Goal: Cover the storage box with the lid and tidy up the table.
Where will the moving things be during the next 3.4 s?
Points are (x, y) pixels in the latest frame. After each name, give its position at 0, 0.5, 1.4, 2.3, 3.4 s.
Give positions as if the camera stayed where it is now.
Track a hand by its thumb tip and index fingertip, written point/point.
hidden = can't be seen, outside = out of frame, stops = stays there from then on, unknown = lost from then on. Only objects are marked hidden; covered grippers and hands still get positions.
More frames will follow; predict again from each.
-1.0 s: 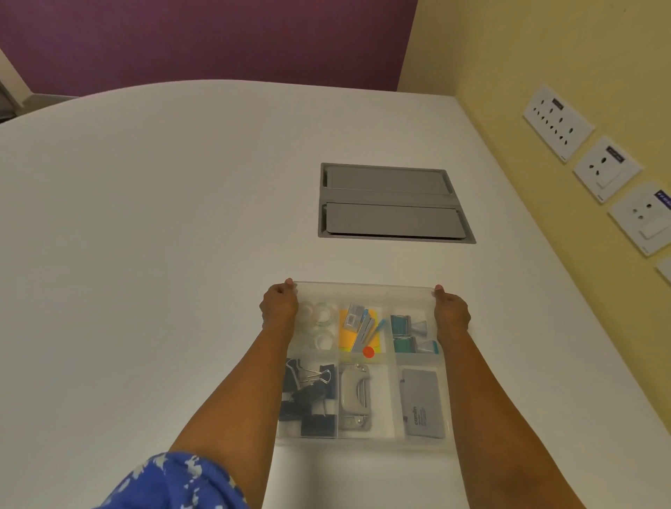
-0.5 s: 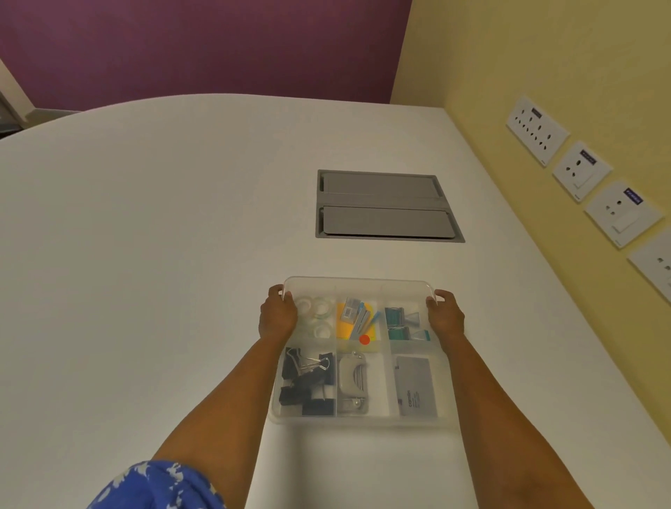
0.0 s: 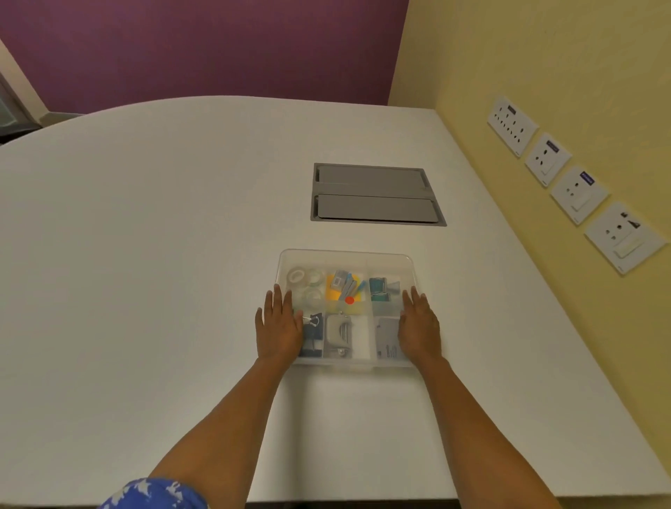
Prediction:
left hand: (297, 310)/(285, 290) (310, 342)/(298, 316) (278, 343)/(260, 334) (276, 340)/(255, 330) (330, 274)/(319, 249)
right hand: (405, 313)/(408, 291) (396, 344)/(400, 318) (422, 349)/(423, 349) (420, 340)/(438, 325) (345, 264)/(353, 247)

